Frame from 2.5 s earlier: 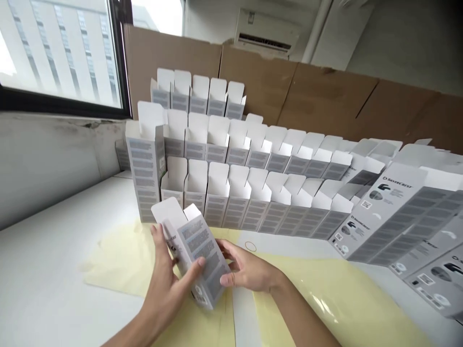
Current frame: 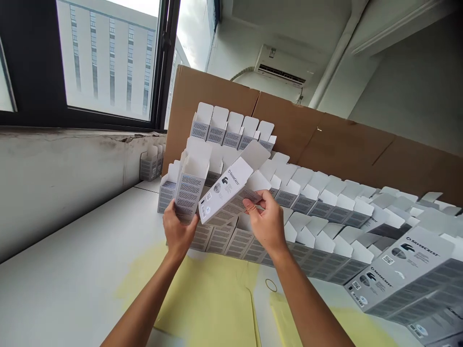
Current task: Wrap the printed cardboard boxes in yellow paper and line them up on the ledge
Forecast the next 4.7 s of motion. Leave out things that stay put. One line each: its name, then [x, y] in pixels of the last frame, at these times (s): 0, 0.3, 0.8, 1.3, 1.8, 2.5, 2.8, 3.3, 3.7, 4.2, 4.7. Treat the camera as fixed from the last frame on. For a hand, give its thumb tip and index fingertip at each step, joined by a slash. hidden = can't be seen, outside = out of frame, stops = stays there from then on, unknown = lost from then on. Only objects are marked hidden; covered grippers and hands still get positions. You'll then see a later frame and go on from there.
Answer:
white and grey printed cardboard box: [231, 191] [229, 188] [234, 190] [225, 187] [221, 186] [218, 189] [216, 190] [215, 192] [215, 193] [214, 193] [212, 200]
left hand: [198, 211]/[175, 196] [196, 211]/[175, 196] [194, 211]/[172, 196] [195, 212]/[173, 197] [195, 214]/[174, 198] [201, 221]/[172, 201] [201, 222]/[172, 202] [197, 220]/[173, 202] [197, 219]/[174, 200] [196, 218]/[176, 199] [195, 217]/[174, 199]
right hand: [245, 198]/[249, 199] [240, 194]/[245, 195] [244, 195]/[249, 196] [233, 193]/[238, 191] [226, 191]/[231, 188] [220, 192]/[224, 189] [218, 192]/[223, 189] [216, 193]/[226, 172] [216, 199]/[221, 179] [216, 203]/[221, 178] [210, 214]/[210, 194]

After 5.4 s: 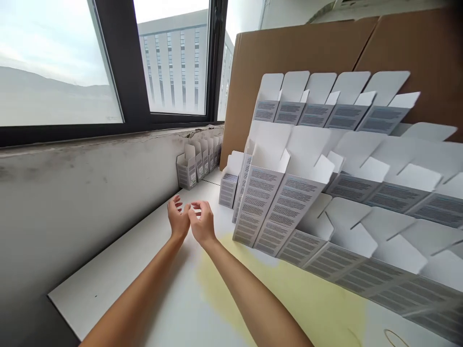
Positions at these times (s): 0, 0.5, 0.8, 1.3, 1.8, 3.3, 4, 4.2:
white and grey printed cardboard box: [186, 172] [188, 169] [185, 171] [187, 202] [252, 299] [316, 332] stops
left hand: [188, 202]/[180, 195] [189, 174]/[189, 165] [190, 174]/[190, 173] [194, 195]/[191, 198] [244, 264]/[237, 256] outside outside outside
right hand: [192, 211]/[191, 205] [190, 193]/[191, 187] [190, 196]/[194, 188] [189, 229]/[209, 202] [259, 314]/[257, 267] outside outside outside

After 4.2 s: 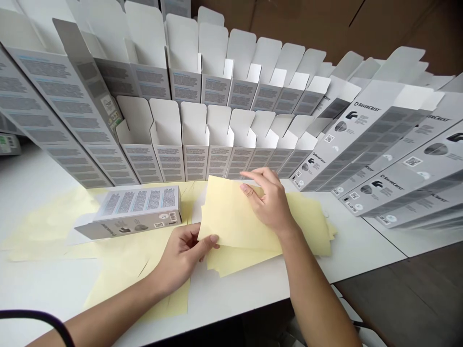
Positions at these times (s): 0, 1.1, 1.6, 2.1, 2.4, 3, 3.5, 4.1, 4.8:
white and grey printed cardboard box: [135, 211] [135, 211] [135, 211] [135, 211] [135, 211] [117, 212] [116, 210] stops
glossy yellow paper sheet: [257, 216] [262, 219] [263, 218] [259, 213] [267, 221] stops
left hand: [219, 234]/[212, 251] [212, 233]/[201, 252] [211, 228]/[202, 248] [209, 225]/[212, 240] [197, 220]/[182, 227] [159, 233]/[158, 202] [153, 222]/[153, 200] stops
right hand: [245, 184]/[241, 179] [223, 238]/[227, 243] [219, 233]/[226, 234] [240, 209]/[245, 216] [241, 199]/[246, 205] [227, 202]/[231, 207] [168, 199]/[172, 210] [161, 214]/[170, 226] [158, 224]/[152, 215]

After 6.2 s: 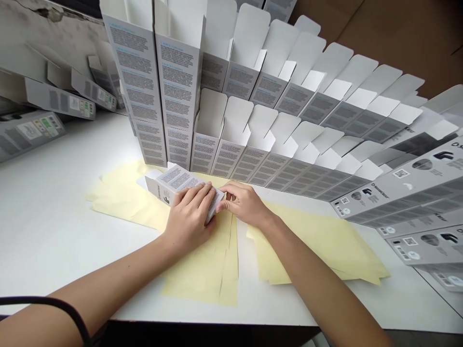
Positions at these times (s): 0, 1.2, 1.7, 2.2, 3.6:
white and grey printed cardboard box: [183, 191] [187, 191] [201, 205] [216, 204] [258, 53]
left hand: [213, 210]/[218, 192] [212, 215]/[219, 192] [199, 194]/[151, 158] [219, 192]/[153, 141] [203, 155]/[211, 136]
right hand: [213, 204]/[217, 197] [220, 196]/[218, 202] [223, 202]/[216, 195] [232, 229]/[216, 202] [265, 82]/[270, 68]

